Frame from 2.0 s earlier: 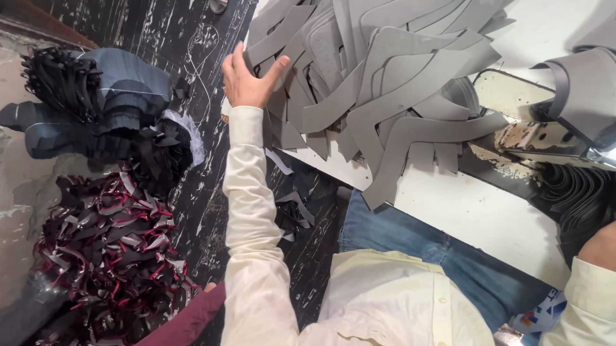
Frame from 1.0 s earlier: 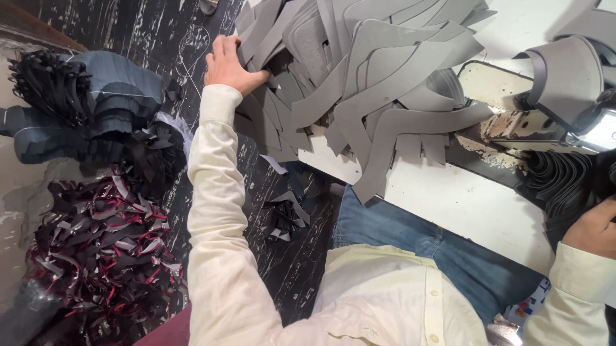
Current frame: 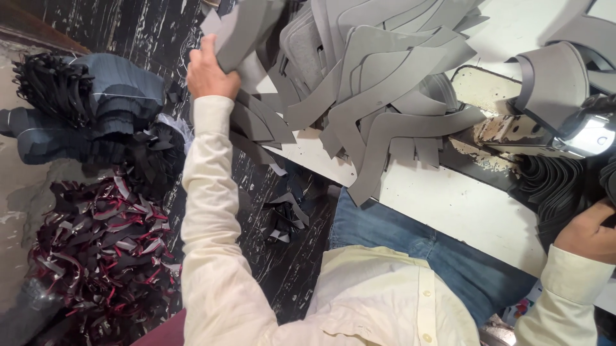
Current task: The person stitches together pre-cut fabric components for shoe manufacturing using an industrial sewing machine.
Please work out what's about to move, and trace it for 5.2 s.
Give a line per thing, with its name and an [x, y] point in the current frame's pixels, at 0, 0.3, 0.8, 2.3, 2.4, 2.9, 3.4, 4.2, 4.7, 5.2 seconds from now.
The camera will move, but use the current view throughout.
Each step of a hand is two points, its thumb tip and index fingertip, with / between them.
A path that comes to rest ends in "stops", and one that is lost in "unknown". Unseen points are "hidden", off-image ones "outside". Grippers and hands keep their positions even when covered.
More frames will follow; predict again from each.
stack of gray fabric pieces: [241, 58] [202, 48] [151, 55] [367, 46] [392, 57] [364, 50] stops
gray V-shaped fabric piece: [382, 125] [382, 125] [382, 125] [458, 125] [463, 175] [478, 237] [351, 95] [481, 60] [454, 223] [356, 145]
left hand: [228, 72]/[211, 36] [178, 57]/[165, 12] [68, 29]/[58, 20] [337, 59]/outside [364, 69]/outside [452, 172]/[475, 107] [354, 108]/[319, 59] [387, 98]/[397, 56] [435, 167]/[434, 125] [372, 141]/[378, 127]
right hand: [612, 203]/[608, 195] [607, 202]/[604, 190] [612, 204]/outside [447, 154]/[494, 101] [456, 199]/[491, 160] [476, 263]/[508, 233] [425, 177]/[493, 133] [482, 58]/[482, 30] [433, 210]/[428, 212] outside

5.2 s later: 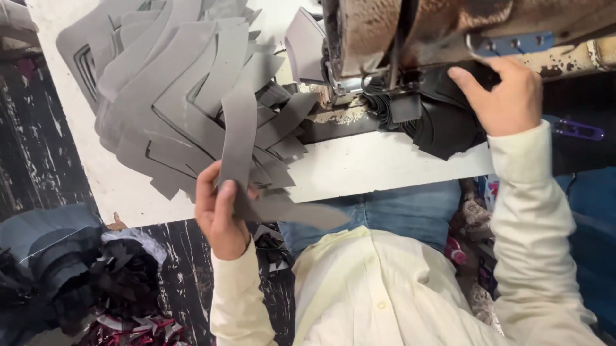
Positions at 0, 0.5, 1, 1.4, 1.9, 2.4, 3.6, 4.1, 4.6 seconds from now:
gray V-shaped fabric piece: [236, 183] [223, 181] [306, 166] [329, 211] [329, 171] [328, 166] [330, 169] [341, 160] [342, 124]
black fabric lining piece: [462, 91] [513, 72] [325, 197] [315, 211] [312, 136] [309, 117] [311, 113] [318, 119] [319, 134]
left hand: [231, 181]/[229, 164] [218, 182]/[222, 176] [304, 182]/[305, 173] [304, 147]/[323, 128] [331, 124]/[333, 103] [328, 106]/[330, 87] [346, 108]/[330, 67] [345, 112]/[327, 69] [344, 135]/[332, 110]
right hand: [466, 71]/[483, 60] [494, 69]/[514, 74] [325, 185]/[316, 175] [355, 220]/[348, 216] [328, 200]/[324, 199] [328, 192]/[326, 193] [338, 183]/[338, 180] [358, 161]/[352, 159] [369, 121]/[378, 115]

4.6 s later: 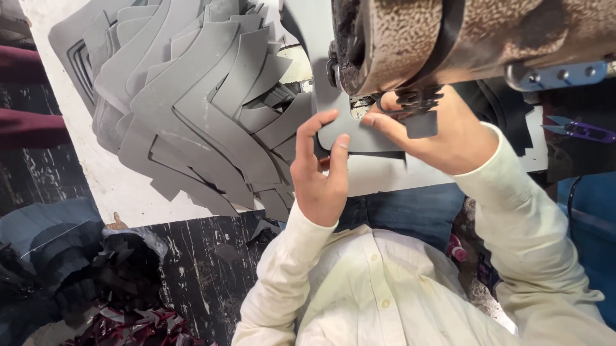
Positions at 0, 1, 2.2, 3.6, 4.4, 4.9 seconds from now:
gray V-shaped fabric piece: [342, 130] [337, 107] [328, 99] [306, 49] stops
black fabric lining piece: [318, 139] [318, 112] [308, 74] hidden hidden hidden
gray V-shaped fabric piece: hidden hidden hidden [158, 124] [315, 159] [337, 215]
black fabric lining piece: hidden hidden hidden [497, 103] [338, 170] [323, 225]
left hand: [344, 140]/[331, 114] [337, 108]/[324, 70] [327, 112]/[324, 74] [161, 131]/[144, 128] [300, 191]/[303, 174] [315, 159]/[335, 136]
right hand: [371, 125]/[380, 119] [360, 136]/[354, 133] [351, 109]/[347, 109] [514, 92]/[518, 83] [325, 194]/[317, 184] [361, 228]/[355, 223]

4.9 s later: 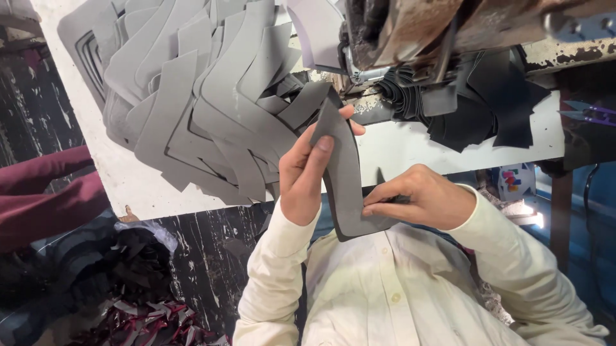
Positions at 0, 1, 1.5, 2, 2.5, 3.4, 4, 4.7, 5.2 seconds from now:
gray V-shaped fabric piece: [348, 197] [338, 158] [344, 144] [355, 101] [366, 93] [344, 87] [333, 57] [305, 25] [305, 25]
black fabric lining piece: [334, 207] [319, 94] [318, 90] [330, 116] [330, 60] [319, 101] [323, 69] hidden hidden
gray V-shaped fabric piece: hidden hidden hidden hidden hidden hidden hidden [201, 139] [113, 210]
black fabric lining piece: hidden hidden hidden hidden hidden hidden hidden [525, 87] [457, 120]
left hand: [327, 137]/[348, 115] [349, 87]/[337, 60] [347, 83]/[332, 56] [356, 117]/[341, 88] [338, 64]/[334, 36] [340, 100]/[333, 59] [343, 68]/[340, 45] [215, 131]/[197, 112] [133, 204]/[137, 197]
right hand: [372, 212]/[365, 207] [348, 175]/[345, 173] [362, 151]/[361, 147] [383, 97]/[389, 87] [384, 105]/[385, 93] [363, 106]/[360, 103] [364, 89]/[361, 88] [528, 79]/[542, 70] [460, 117]/[467, 119]

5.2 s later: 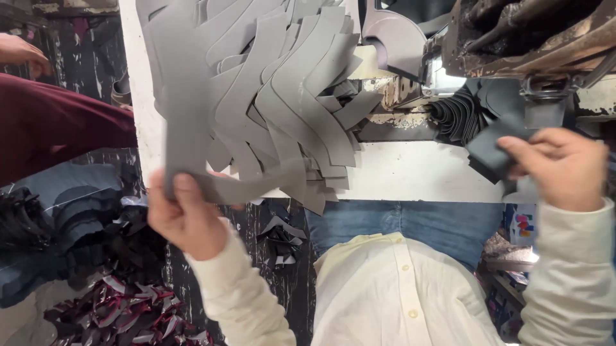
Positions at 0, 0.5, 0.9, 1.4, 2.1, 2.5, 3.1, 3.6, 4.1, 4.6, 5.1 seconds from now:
gray V-shaped fabric piece: [188, 163] [378, 154] [396, 175] [395, 153] [402, 150] [417, 117] [430, 97] [419, 105] [414, 103] [405, 93] [408, 32]
black fabric lining piece: [501, 146] [393, 181] [380, 143] [375, 115] [383, 94] [391, 138] [422, 122] [392, 95] [382, 111] [384, 58] [394, 66]
left hand: [206, 161]/[208, 157] [374, 168]/[375, 152] [404, 129]/[416, 104] [409, 104]/[407, 84] [413, 89]/[408, 62] [418, 128]/[407, 92] [409, 90]/[407, 65] [410, 85]/[410, 57] [405, 112]/[406, 75] [401, 105]/[403, 76] [406, 67]/[408, 49]
right hand: [504, 144]/[510, 147] [395, 175]/[385, 173] [399, 205]/[389, 200] [379, 187]/[375, 188] [414, 159]/[406, 156] [430, 127]/[427, 121] [457, 111]/[459, 89] [420, 130]/[417, 126] [421, 122]/[419, 116] [421, 110]/[418, 106] [578, 107]/[576, 107]

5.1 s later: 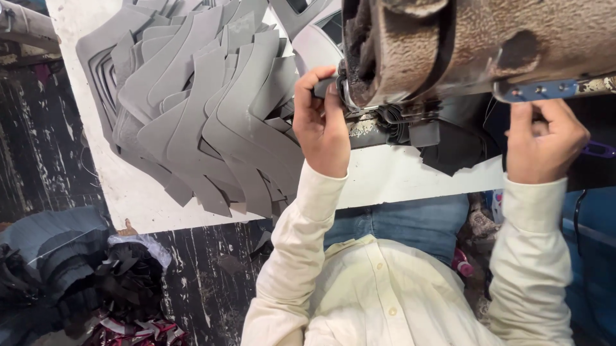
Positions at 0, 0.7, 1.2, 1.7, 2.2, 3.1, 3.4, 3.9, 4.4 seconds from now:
gray V-shaped fabric piece: [322, 58] [307, 57] [307, 57] [307, 57] [307, 57] [307, 57] [307, 57] hidden hidden
gray V-shaped fabric piece: hidden [223, 108] [318, 156] [336, 202] [332, 185] [334, 175] [342, 161] [344, 128] [352, 139]
black fabric lining piece: [501, 120] [430, 147] [328, 196] [323, 223] [317, 130] [315, 119] [319, 123] [321, 138] [324, 96]
left hand: [334, 87]/[332, 71] [226, 122]/[212, 120] [311, 189]/[309, 174] [324, 149]/[337, 122] [334, 122]/[336, 107] [339, 114]/[331, 90] [341, 129]/[330, 99] [344, 137]/[332, 112] [333, 104]/[328, 79]
right hand: [508, 101]/[508, 101] [449, 144]/[449, 141] [327, 190]/[319, 181] [358, 223]/[350, 217] [339, 211]/[335, 208] [348, 186]/[347, 183] [362, 165]/[357, 157] [390, 131]/[384, 115] [365, 143]/[370, 135]

